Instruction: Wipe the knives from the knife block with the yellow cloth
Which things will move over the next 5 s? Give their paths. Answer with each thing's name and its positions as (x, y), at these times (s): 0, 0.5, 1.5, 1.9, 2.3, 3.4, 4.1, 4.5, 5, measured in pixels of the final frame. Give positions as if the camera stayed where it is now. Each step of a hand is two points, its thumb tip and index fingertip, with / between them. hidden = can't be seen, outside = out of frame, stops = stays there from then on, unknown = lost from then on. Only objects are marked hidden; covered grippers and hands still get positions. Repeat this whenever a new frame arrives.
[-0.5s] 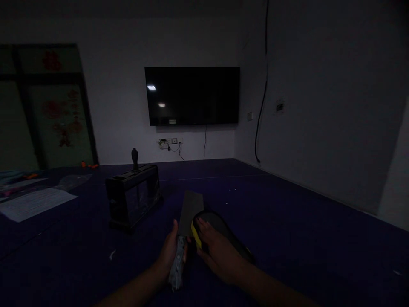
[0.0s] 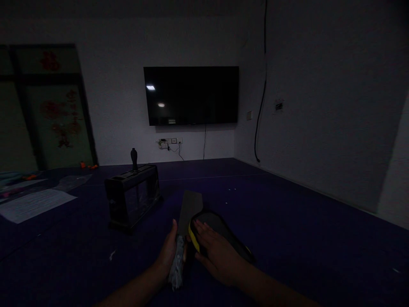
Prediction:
steel cleaver with gray handle: (187, 223) (185, 222) (186, 220) (197, 224) (203, 216) (119, 160) (121, 160) (121, 160) (122, 154)
yellow and gray cloth: (213, 227) (213, 227) (209, 230) (215, 231) (216, 237) (210, 243) stops
left hand: (175, 219)/(189, 241) (173, 219)/(190, 239) (173, 218)/(189, 235) (182, 222)/(195, 243) (200, 238)/(194, 235) (112, 158)/(86, 163) (115, 156)/(87, 162) (114, 155)/(85, 158) (114, 154)/(98, 151)
right hand: (196, 257)/(190, 230) (198, 249)/(195, 223) (203, 235)/(199, 221) (210, 222)/(208, 222) (214, 220)/(213, 219) (204, 237)/(206, 242) stops

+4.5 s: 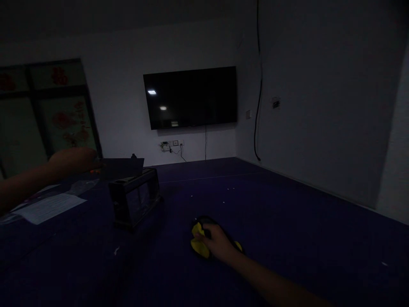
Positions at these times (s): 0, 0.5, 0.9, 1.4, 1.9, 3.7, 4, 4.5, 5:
steel cleaver with gray handle: (118, 167) (118, 162) (126, 157) (140, 156) (146, 166) stops
yellow and gray cloth: (201, 238) (201, 237) (201, 238) (202, 237) (202, 237) (202, 236) (203, 238) (201, 233) (202, 226)
black-handled honing steel: (134, 156) (134, 156) (134, 156) (134, 156) (134, 156) (127, 139) (176, 174) (200, 231) (204, 225)
left hand: (113, 162)/(89, 166) (114, 161)/(100, 159) (115, 136)/(118, 141) (143, 140)/(143, 146) (150, 158)/(149, 163) (128, 117)/(128, 121) (180, 178)/(184, 172) (210, 278)/(214, 273) (203, 249)/(198, 246)
right hand: (195, 235)/(196, 238) (195, 234)/(196, 237) (195, 235)/(195, 237) (196, 235)/(197, 234) (196, 236)/(197, 236) (196, 237)/(196, 236) (196, 230)/(196, 231) (199, 227)/(198, 223) (202, 219)/(204, 218)

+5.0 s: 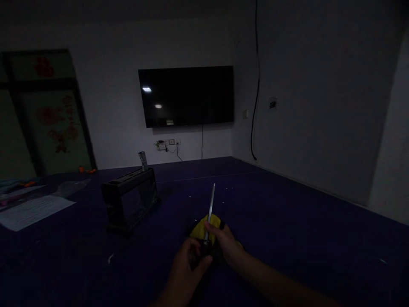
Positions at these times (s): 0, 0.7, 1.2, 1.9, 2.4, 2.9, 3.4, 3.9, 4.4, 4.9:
yellow and gray cloth: (204, 229) (199, 233) (198, 239) stops
black-handled honing steel: (208, 229) (196, 236) stops
left hand: (208, 256)/(201, 252) (202, 249)/(201, 259) (204, 261)/(202, 264) (203, 261)/(201, 264) (203, 262)/(202, 264) (202, 258)/(200, 262) stops
right hand: (205, 222)/(206, 221) (206, 225)/(194, 233) (196, 239)/(192, 237) (193, 238)/(186, 238) (192, 240)/(188, 244) (192, 239)/(188, 242) (192, 243)/(189, 244) (194, 236)/(188, 239) (194, 236)/(188, 239) (193, 242)/(189, 244)

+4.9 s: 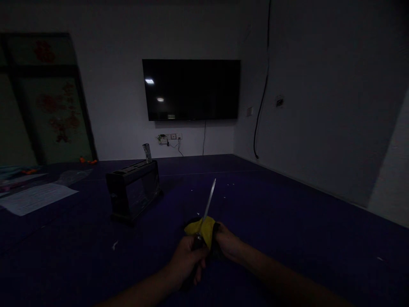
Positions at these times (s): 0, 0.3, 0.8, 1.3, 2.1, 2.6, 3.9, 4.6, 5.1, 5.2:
yellow and gray cloth: (204, 230) (204, 230) (206, 230) (207, 227) (209, 224) (209, 226) (211, 223) (211, 224) (214, 221) (214, 220)
right hand: (200, 232)/(195, 234) (200, 232)/(196, 233) (202, 231)/(198, 231) (204, 221)/(198, 222) (208, 216)/(201, 219) (206, 219)/(201, 221) (209, 215)/(202, 215) (209, 215)/(205, 215) unknown

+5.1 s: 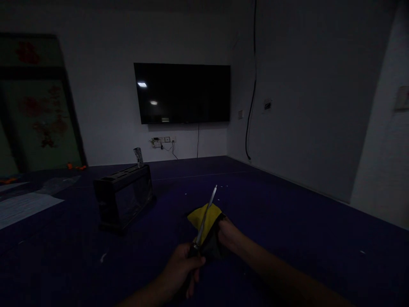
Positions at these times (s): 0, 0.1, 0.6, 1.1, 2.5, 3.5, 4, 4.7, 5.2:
yellow and gray cloth: (207, 225) (208, 224) (207, 222) (209, 218) (213, 216) (213, 209) (212, 213) (215, 208) (215, 208)
left hand: (206, 257)/(202, 262) (207, 258)/(202, 262) (206, 256)/(201, 260) (206, 258)/(202, 261) (209, 262)/(203, 268) stops

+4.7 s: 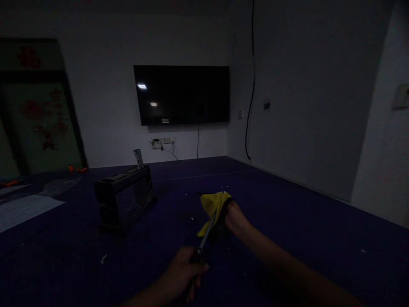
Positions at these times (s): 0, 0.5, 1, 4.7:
right hand: (220, 200)/(217, 198) (219, 200)/(218, 198) (222, 198)/(220, 198) (228, 196)/(223, 197)

